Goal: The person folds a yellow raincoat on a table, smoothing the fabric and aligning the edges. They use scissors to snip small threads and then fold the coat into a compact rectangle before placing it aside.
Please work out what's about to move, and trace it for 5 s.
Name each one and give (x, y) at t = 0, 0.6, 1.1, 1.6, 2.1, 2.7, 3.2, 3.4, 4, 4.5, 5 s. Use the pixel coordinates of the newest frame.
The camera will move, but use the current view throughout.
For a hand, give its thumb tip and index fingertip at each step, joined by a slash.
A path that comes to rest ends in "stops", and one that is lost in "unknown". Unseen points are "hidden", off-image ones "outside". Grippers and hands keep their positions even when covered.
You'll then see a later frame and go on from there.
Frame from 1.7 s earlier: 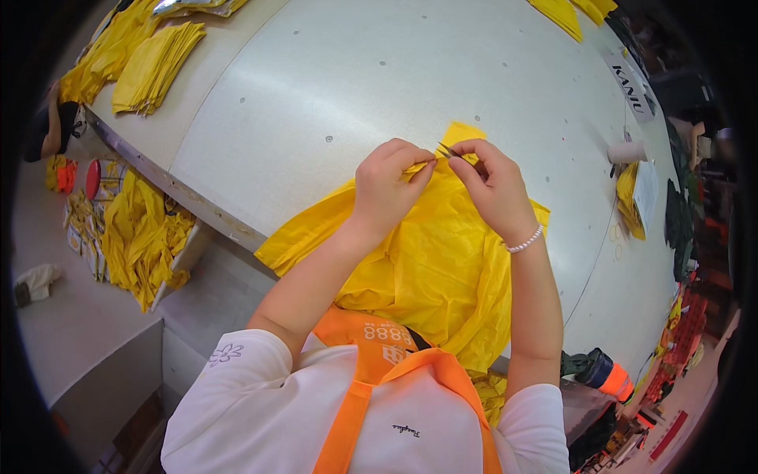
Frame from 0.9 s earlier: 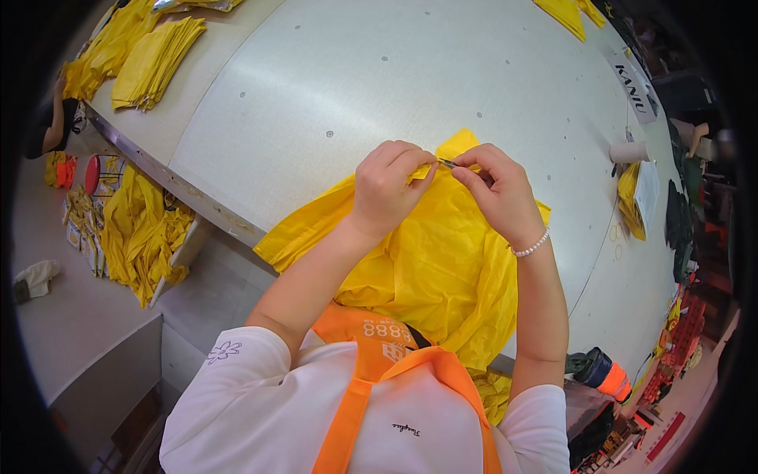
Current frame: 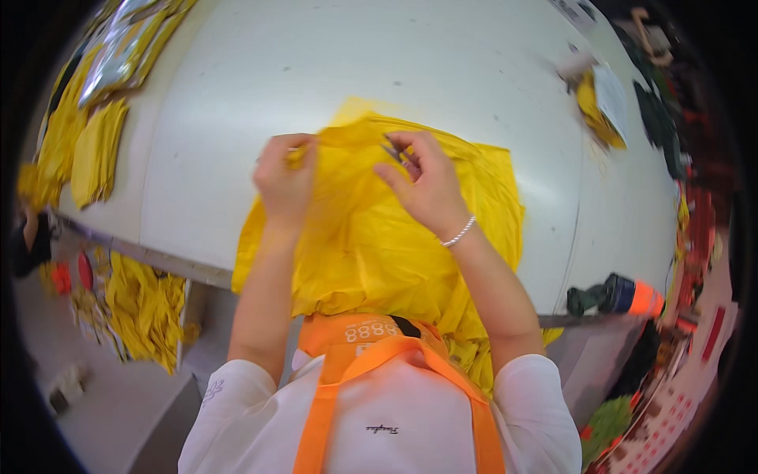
yellow raincoat: (379, 231) (425, 227) (440, 236) (456, 239) (446, 237) (439, 239) (430, 240) (428, 240) (414, 240) (408, 241) (393, 234)
small metal thread scissors: (400, 154) (567, 220) (544, 192) (557, 196) (553, 194) (558, 198) (564, 198) (563, 198) (560, 194) (561, 196) (567, 187)
left hand: (311, 144)/(305, 139) (424, 241)/(413, 225) (516, 165)/(507, 147) (530, 174)/(518, 181) (524, 171)/(518, 177) (527, 173)/(523, 176) (529, 174)/(525, 178) (530, 174)/(526, 178) (531, 174)/(521, 181) (532, 172)/(521, 182) (515, 162)/(505, 149)
right hand: (383, 163)/(393, 141) (563, 224)/(567, 220) (512, 185)/(511, 181) (527, 182)/(525, 181) (532, 192)/(529, 188) (535, 196)/(531, 197) (536, 188)/(532, 189) (536, 187)/(531, 189) (532, 183)/(532, 182) (535, 192)/(537, 190) (557, 183)/(560, 183)

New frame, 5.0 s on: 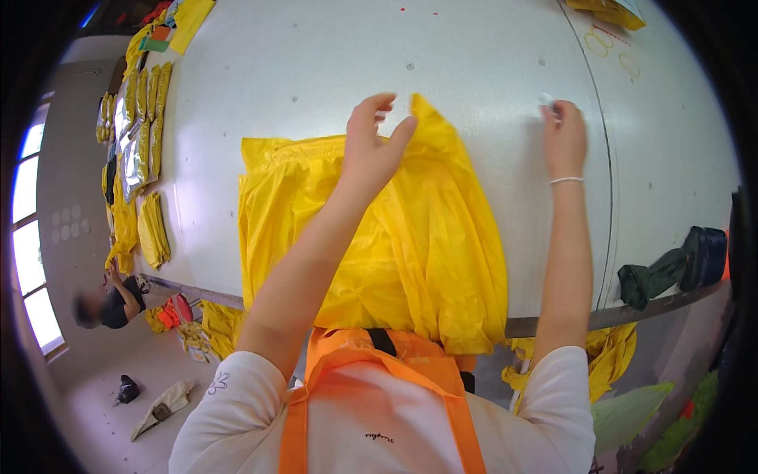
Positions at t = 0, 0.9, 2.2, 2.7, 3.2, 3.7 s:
yellow raincoat: (377, 241) (377, 241) (369, 243) (365, 243) (350, 239) (334, 245)
small metal thread scissors: (551, 109) (600, 146) (440, 136) (408, 153) (512, 103) (607, 134)
left hand: (410, 118)/(396, 108) (382, 230)/(365, 206) (413, 157)/(409, 148) (399, 142)/(395, 138) (374, 244)/(371, 242) (306, 288)/(302, 290)
right hand: (546, 109)/(555, 106) (503, 176)/(505, 163) (442, 140)/(445, 136) (415, 157)/(423, 153) (514, 107)/(516, 95) (447, 196)/(454, 160)

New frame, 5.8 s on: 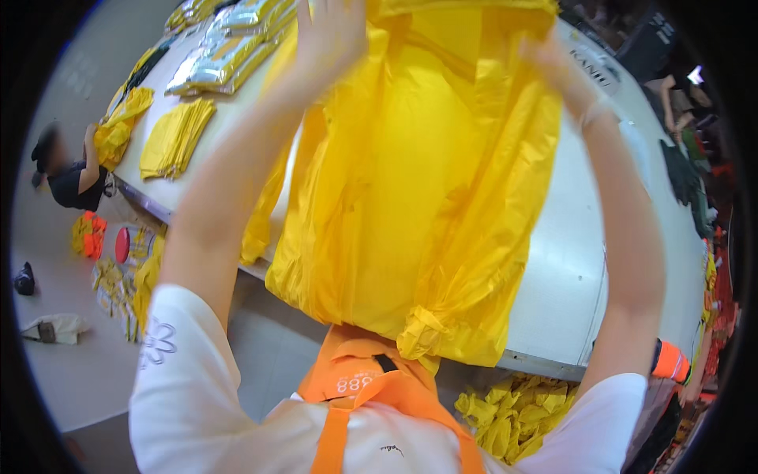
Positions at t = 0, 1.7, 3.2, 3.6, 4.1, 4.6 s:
yellow raincoat: (412, 178) (370, 189) (402, 216) (404, 223) stops
left hand: (355, 27)/outside (269, 168)/(268, 170) (379, 266)/(386, 269) (388, 274)/(399, 277) (395, 276)/(407, 278) (395, 278)/(403, 279)
right hand: (508, 50)/(525, 18) (350, 234)/(357, 223) (421, 269)/(412, 276) (415, 280)/(417, 287) (416, 286)/(419, 288) (398, 304)/(408, 302)

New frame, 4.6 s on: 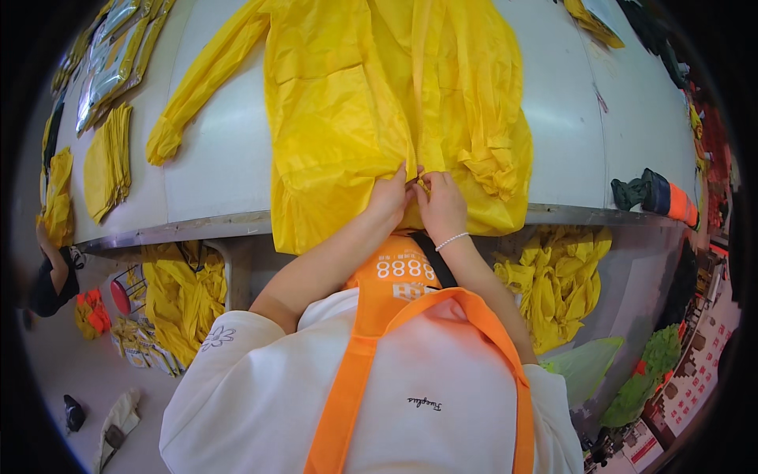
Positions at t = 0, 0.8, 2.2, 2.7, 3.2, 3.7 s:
yellow raincoat: (398, 104) (395, 108) (396, 113) (388, 106) (383, 118) (386, 96)
left hand: (403, 162)/(411, 161) (397, 180)/(397, 180) (407, 186)/(405, 181) (405, 241)/(397, 234) (408, 287)/(400, 274) (362, 14)/(341, 19)
right hand: (417, 188)/(427, 182) (421, 191)/(416, 193) (421, 190)/(418, 190) (413, 74)/(415, 72) outside (377, 7)/(378, 4)

